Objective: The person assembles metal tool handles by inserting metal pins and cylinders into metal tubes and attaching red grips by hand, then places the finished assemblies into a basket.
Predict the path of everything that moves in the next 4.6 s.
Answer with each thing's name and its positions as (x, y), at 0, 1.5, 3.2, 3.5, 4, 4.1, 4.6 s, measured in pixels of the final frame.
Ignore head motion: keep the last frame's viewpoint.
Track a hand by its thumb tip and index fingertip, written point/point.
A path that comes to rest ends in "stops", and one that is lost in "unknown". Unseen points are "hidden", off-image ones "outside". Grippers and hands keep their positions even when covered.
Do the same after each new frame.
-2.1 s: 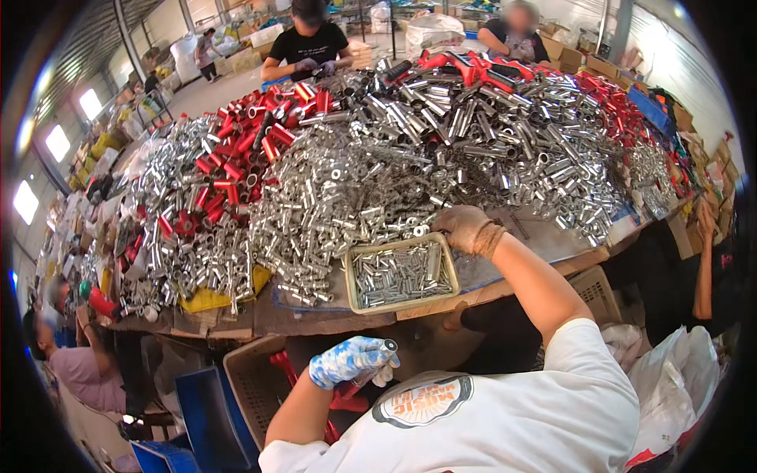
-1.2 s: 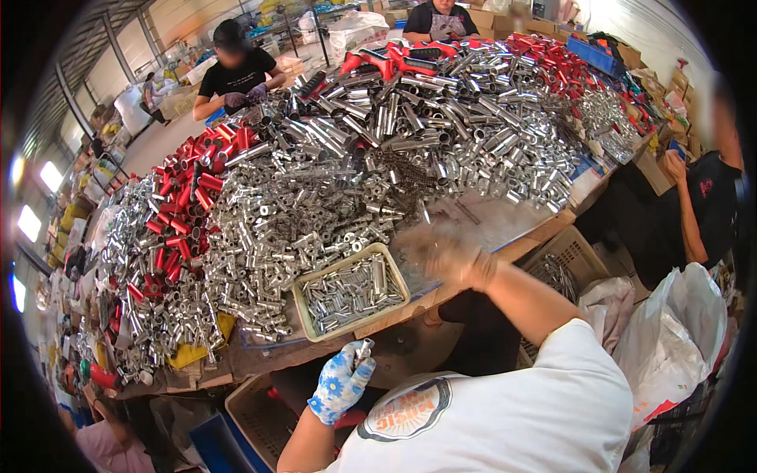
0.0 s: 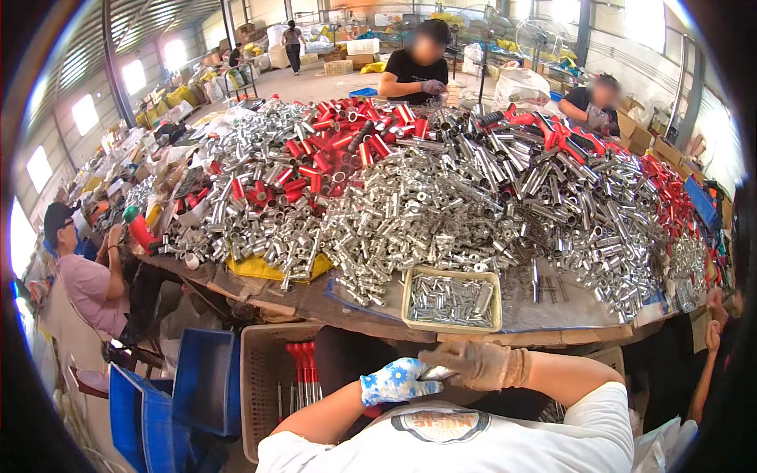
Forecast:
red-handled metal tool: (408, 381) (409, 382) (409, 382) (401, 382) (394, 371) (423, 374) (477, 387)
left hand: (440, 386)/(447, 367) (433, 386)/(429, 374) (434, 380)/(423, 376) (430, 369)/(416, 365) (329, 343)/(347, 345) (376, 354)/(391, 357) (469, 377)/(474, 381)
right hand: (448, 371)/(425, 358) (456, 371)/(448, 336) (431, 361)/(439, 359) (413, 353)/(421, 338) (437, 395)/(421, 352) (460, 392)/(448, 362) (473, 380)/(472, 382)

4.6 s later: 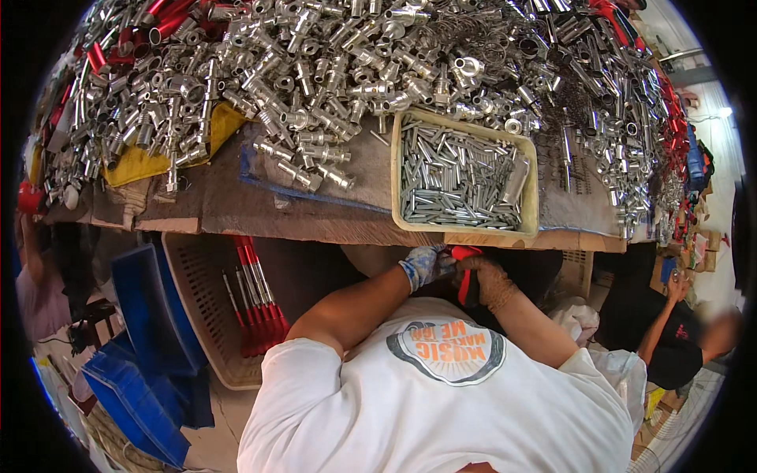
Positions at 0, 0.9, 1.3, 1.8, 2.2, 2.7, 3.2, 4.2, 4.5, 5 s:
red-handled metal tool: (459, 263) (444, 270) (422, 266) (423, 266) (425, 267) (427, 269) (300, 290) (251, 295) (250, 280) (255, 314)
left hand: (445, 243)/(450, 247) (436, 249)/(447, 248) (419, 230)/(437, 234) (409, 250)/(405, 253) (406, 273)/(406, 263) (335, 219)/(350, 225) (237, 309)/(219, 286) (277, 285)/(269, 277) (256, 269)/(244, 268) (219, 254)/(211, 232)
right hand: (462, 263)/(458, 263) (447, 256)/(445, 249) (429, 245)/(423, 241) (404, 223)/(407, 203) (402, 249)/(403, 227) (470, 304)/(446, 278) (329, 273)/(318, 283) (394, 294)/(400, 268) (384, 310)/(375, 278) (566, 141)/(568, 136)

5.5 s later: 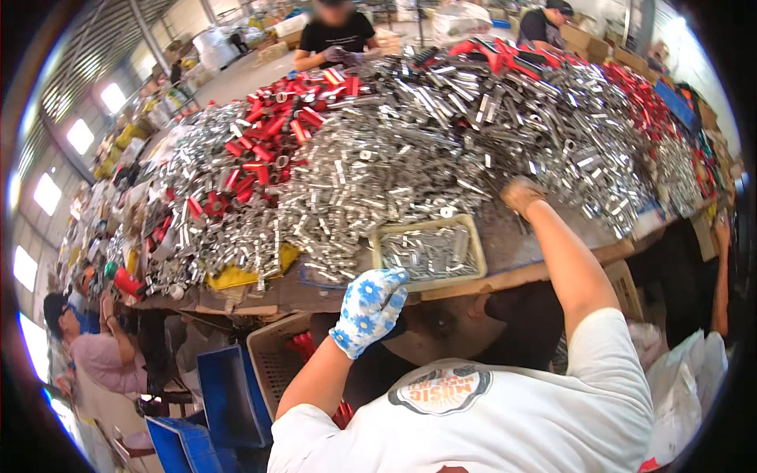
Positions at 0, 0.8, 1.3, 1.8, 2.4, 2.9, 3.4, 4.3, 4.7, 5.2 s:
stepped steel rod: (517, 220) (520, 235) (505, 246) (482, 296) (527, 228) (520, 270) (514, 270) (541, 244) (528, 269) (503, 302)
slotted steel cylinder: hidden hidden (441, 226) (465, 293) (525, 214) (499, 264) (499, 259) (527, 222) (507, 250) (484, 291)
long chrome tube: hidden hidden hidden hidden hidden hidden hidden (490, 145) (453, 203) (448, 271)
left hand: (402, 291)/(406, 279) (454, 223)/(440, 194) (438, 224)/(422, 204) (487, 307)/(470, 286) (437, 259)/(424, 237) (445, 279)/(449, 255) (498, 268)/(497, 249) (489, 139)/(493, 140) (468, 212)/(455, 193) (447, 268)/(453, 261)
right hand: (516, 202)/(516, 198) (534, 223)/(513, 223) (511, 233)/(497, 242) (490, 306)/(466, 260) (523, 239)/(520, 221) (520, 277)/(515, 255) (514, 282)/(512, 247) (538, 244)/(539, 227) (524, 275)/(525, 254) (496, 303)/(500, 285)

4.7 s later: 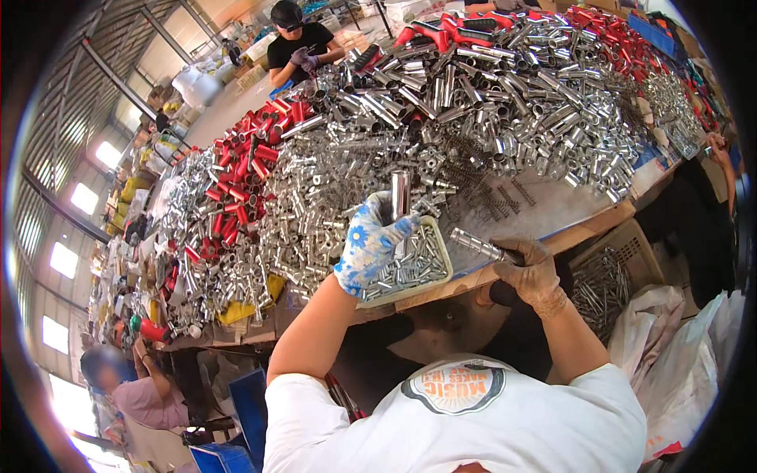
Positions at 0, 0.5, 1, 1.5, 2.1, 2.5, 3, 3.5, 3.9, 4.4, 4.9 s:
stepped steel rod: (506, 257) (476, 300) hidden hidden hidden hidden hidden hidden hidden hidden hidden
slotted steel cylinder: (474, 244) (450, 294) hidden hidden hidden hidden hidden hidden hidden hidden hidden
long chrome tube: (400, 210) (407, 281) (433, 329) (454, 292) (448, 307) (445, 312) (457, 317) (445, 318) (464, 246) (487, 195) (491, 194)
left hand: (415, 217)/(403, 197) (404, 278)/(411, 270) (409, 312)/(421, 321) (410, 254)/(406, 246) (433, 307)/(430, 304) (426, 323)/(428, 310) (439, 325)/(441, 314) (429, 333)/(429, 304) (466, 242)/(463, 207) (435, 123)/(417, 113) (386, 128)/(394, 127)
right hand: (498, 267)/(497, 244) (466, 304)/(464, 286) (441, 350)/(433, 290) (469, 311)/(467, 283) (454, 326)/(454, 290) (455, 331)/(448, 296) (454, 331)/(450, 298) (463, 331)/(445, 283) (489, 270)/(480, 240) (496, 232)/(498, 203) (502, 231)/(502, 207)

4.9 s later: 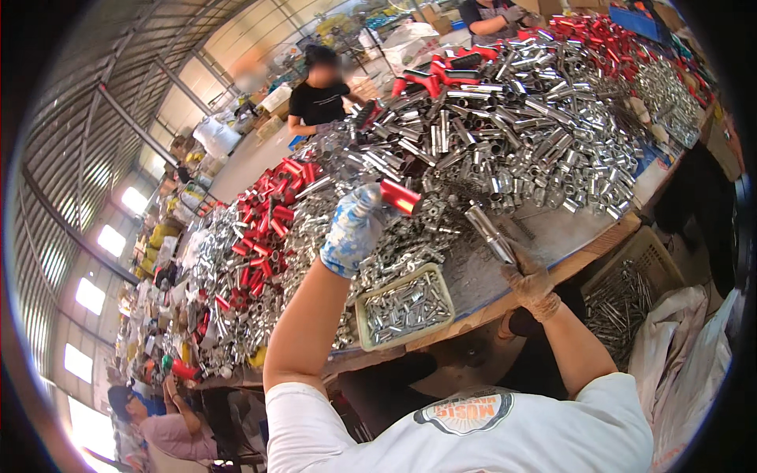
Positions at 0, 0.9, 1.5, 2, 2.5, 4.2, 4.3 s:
long chrome tube: (490, 234) (425, 348) (411, 362) (399, 355) (403, 343) (393, 344) (395, 343)
red metal sleeve: (400, 196) (389, 325) (395, 320) (419, 334) (426, 326) (415, 327) (419, 327)
red and black pistol grip: hidden hidden hidden hidden hidden (483, 254) (480, 269)
left hand: (377, 192)/(385, 189) (380, 331)/(384, 297) (392, 344)/(411, 326) (429, 348)/(414, 339) (426, 340)/(417, 331) (418, 338)/(408, 328) (421, 340)/(411, 329)
right hand: (503, 269)/(501, 245) (428, 364)/(421, 348) (451, 346)/(456, 340) (504, 236)/(500, 222) (442, 331)/(418, 293) (472, 256)/(460, 241) (473, 282)/(459, 263)

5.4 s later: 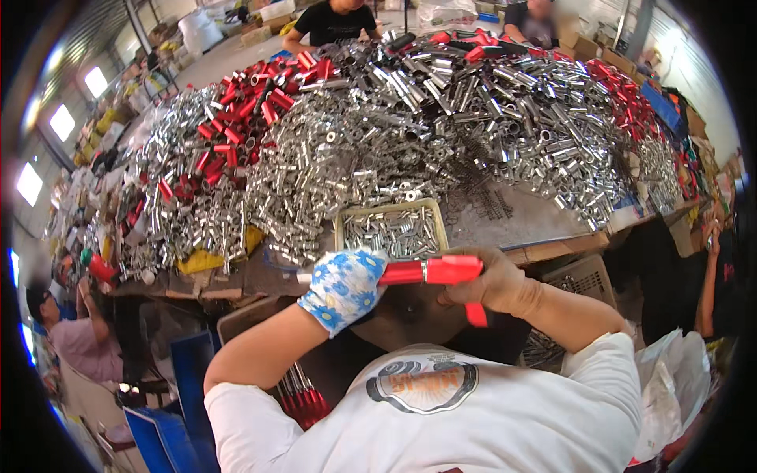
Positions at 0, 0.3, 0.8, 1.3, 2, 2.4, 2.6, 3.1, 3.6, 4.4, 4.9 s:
long chrome tube: (349, 276) (360, 337) (322, 244) (352, 330) (353, 270) (343, 289) (318, 248) (303, 227) (368, 313) (355, 321) (390, 312)
red metal sleeve: (402, 273) (410, 327) (381, 252) (401, 325) (404, 273) (398, 291) (371, 267) (338, 284) (341, 350) hidden hidden
red and black pistol grip: (464, 277) (464, 276) (447, 279) (455, 305) (453, 287) (447, 297) (424, 298) (368, 327) (342, 363) (349, 358) (363, 354)
metal washer: (409, 195) (409, 195) (409, 195) (409, 195) (409, 195) (409, 195) (409, 195) (409, 195) (409, 195) (408, 177) (406, 290)
left hand: (381, 286)/(378, 268) (396, 358)/(393, 353) (358, 255)/(357, 239) (384, 353)/(387, 350) (377, 275)/(374, 268) (365, 293)/(359, 291) (347, 252)/(344, 247) (265, 214)/(306, 193) (375, 316)/(383, 320) (370, 312)/(378, 310) (406, 311)/(403, 299)
right hand: (450, 277)/(439, 268) (457, 321)/(443, 317) (446, 254)/(420, 261) (446, 300)/(440, 290) (450, 310)/(434, 296) (441, 280)/(424, 294) (426, 306)/(398, 300) (378, 331)/(369, 303) (497, 204)/(500, 188) (410, 186)/(411, 182) (404, 304)/(397, 297)

